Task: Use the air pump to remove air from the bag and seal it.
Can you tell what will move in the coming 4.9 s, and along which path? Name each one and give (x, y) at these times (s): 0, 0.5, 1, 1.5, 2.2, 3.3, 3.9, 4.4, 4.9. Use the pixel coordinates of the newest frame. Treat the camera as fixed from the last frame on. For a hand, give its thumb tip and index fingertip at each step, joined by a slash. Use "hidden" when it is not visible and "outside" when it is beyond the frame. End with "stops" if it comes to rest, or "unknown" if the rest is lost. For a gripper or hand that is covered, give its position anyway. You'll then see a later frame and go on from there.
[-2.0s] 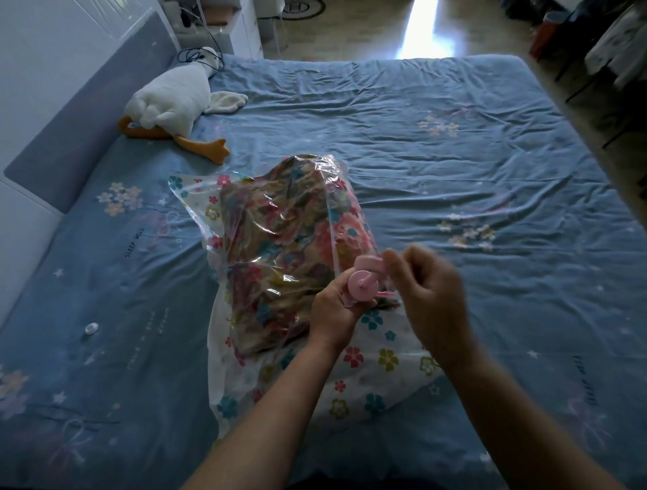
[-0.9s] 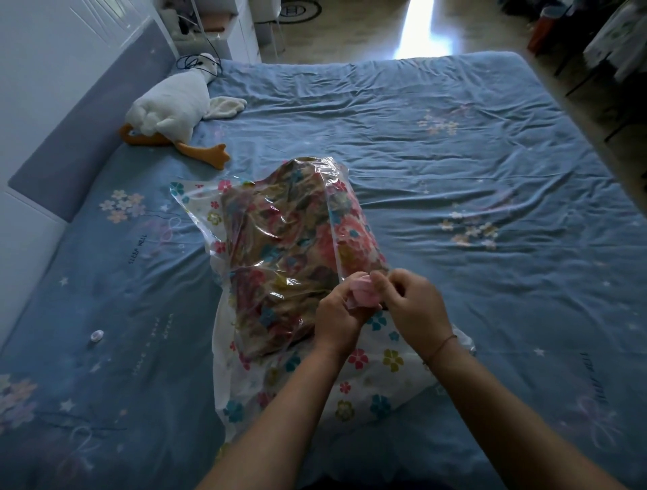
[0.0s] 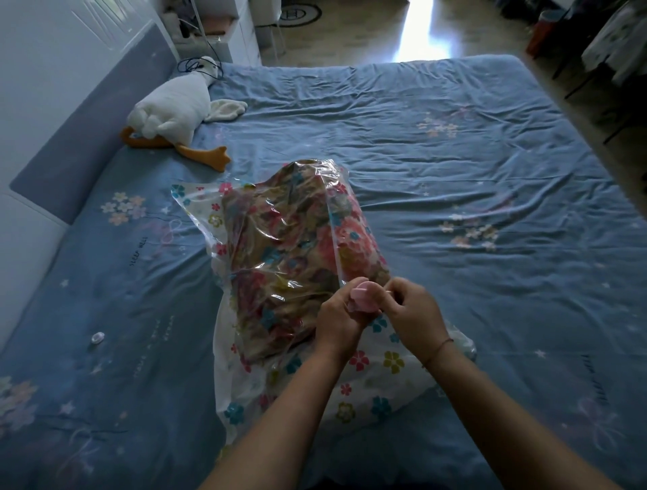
pink hand air pump: (364, 298) (365, 296) (363, 293) (367, 289) (366, 287) (366, 297) (365, 284) stops
right hand: (366, 282)/(381, 303) (368, 281)/(382, 303) (366, 276)/(383, 297) (375, 266)/(389, 290) (379, 250)/(397, 280) (366, 277)/(385, 298) (384, 248)/(405, 275) (401, 251)/(411, 281) (400, 245)/(411, 273)

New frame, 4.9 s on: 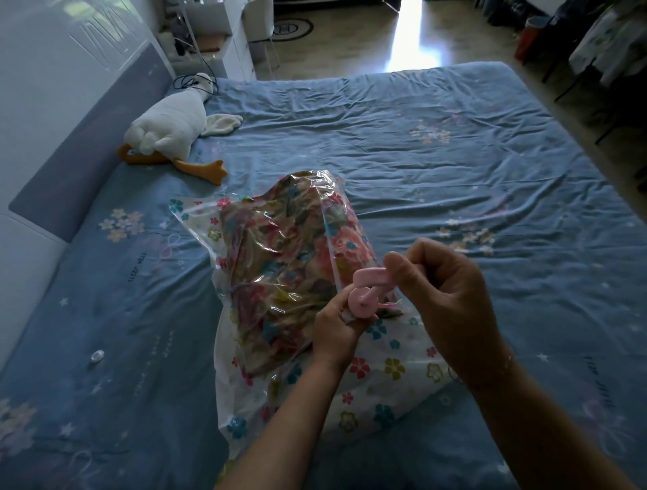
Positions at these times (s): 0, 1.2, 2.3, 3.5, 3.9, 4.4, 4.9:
right hand: (392, 258)/(404, 285) (364, 293)/(380, 310) (383, 287)/(395, 305) (360, 293)/(376, 308) (373, 276)/(386, 296) (367, 285)/(379, 301) (361, 296)/(374, 310)

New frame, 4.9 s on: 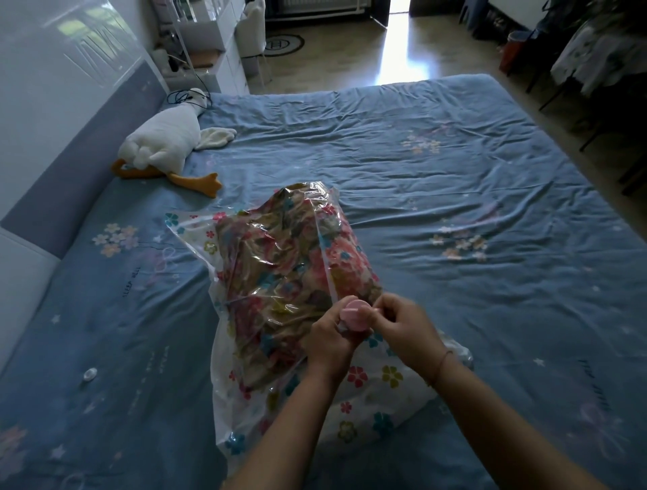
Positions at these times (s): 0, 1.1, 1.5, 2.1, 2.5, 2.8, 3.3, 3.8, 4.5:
right hand: (357, 306)/(370, 320) (355, 296)/(372, 312) (355, 302)/(370, 314) (367, 272)/(380, 288) (356, 290)/(373, 305) (356, 300)/(370, 313) (356, 303)/(369, 317) (355, 308)/(369, 322) (369, 274)/(385, 296)

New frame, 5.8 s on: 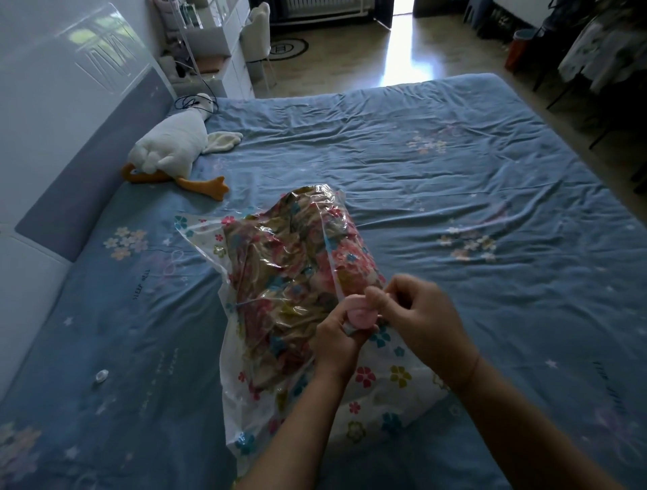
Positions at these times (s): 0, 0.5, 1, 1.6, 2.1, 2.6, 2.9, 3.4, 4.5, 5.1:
pink hand air pump: (361, 313) (362, 310) (363, 309) (368, 308) (362, 309) (361, 353) (355, 354) (362, 367) (95, 385) (64, 390)
left hand: (379, 321)/(371, 304) (378, 319)/(367, 303) (379, 319)/(368, 304) (382, 322)/(368, 300) (378, 319)/(365, 303) (360, 369)/(356, 325) (337, 342)/(348, 349) (376, 363)/(375, 373) (90, 397)/(100, 392) (72, 398)/(68, 399)
right hand: (364, 291)/(382, 311) (372, 283)/(390, 305) (369, 282)/(389, 304) (385, 271)/(404, 295) (377, 276)/(394, 298) (376, 324)/(365, 358) (357, 353)/(345, 373) (373, 376)/(379, 384) (102, 415)/(106, 413) (94, 381)/(112, 365)

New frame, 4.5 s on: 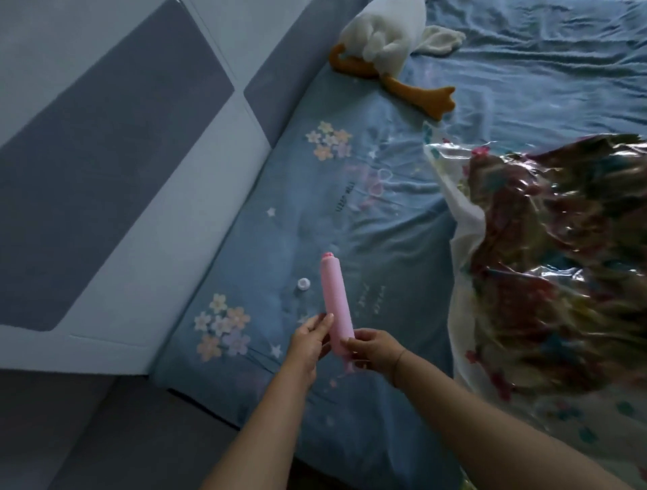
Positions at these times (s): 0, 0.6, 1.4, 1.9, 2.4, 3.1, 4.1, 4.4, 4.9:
pink hand air pump: (337, 306) (271, 285) (276, 296) stops
small white valve cap: (303, 284) (304, 284) (381, 299) outside outside outside outside outside outside
left hand: (332, 318)/(333, 313) (278, 297)/(269, 293) (375, 299)/(374, 293) outside outside outside outside stops
right hand: (342, 343)/(340, 340) (296, 286)/(309, 275) (372, 305)/(377, 291) outside outside outside outside outside outside

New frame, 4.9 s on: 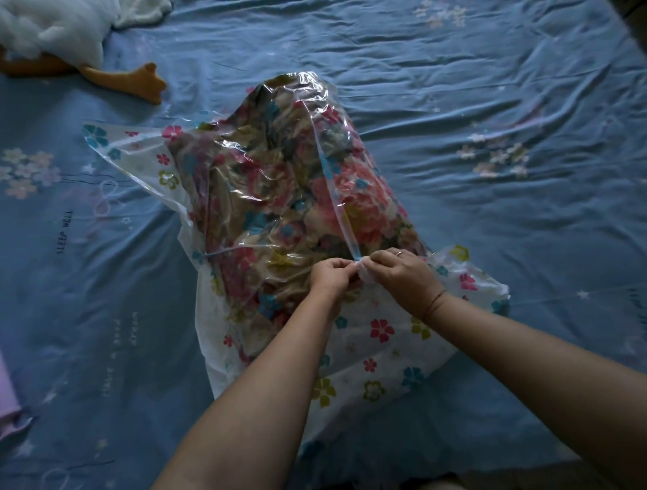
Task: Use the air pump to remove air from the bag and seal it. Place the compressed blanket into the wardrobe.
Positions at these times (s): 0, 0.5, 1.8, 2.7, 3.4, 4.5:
left hand: (361, 263)/(360, 267) (358, 264)/(361, 268) (361, 261)/(363, 265) (358, 266)/(361, 270) (403, 275)/(391, 263) unknown
right hand: (379, 271)/(367, 260) (375, 272)/(361, 263) (368, 270)/(376, 263) (359, 267)/(380, 272) (429, 301)/(460, 279) unknown

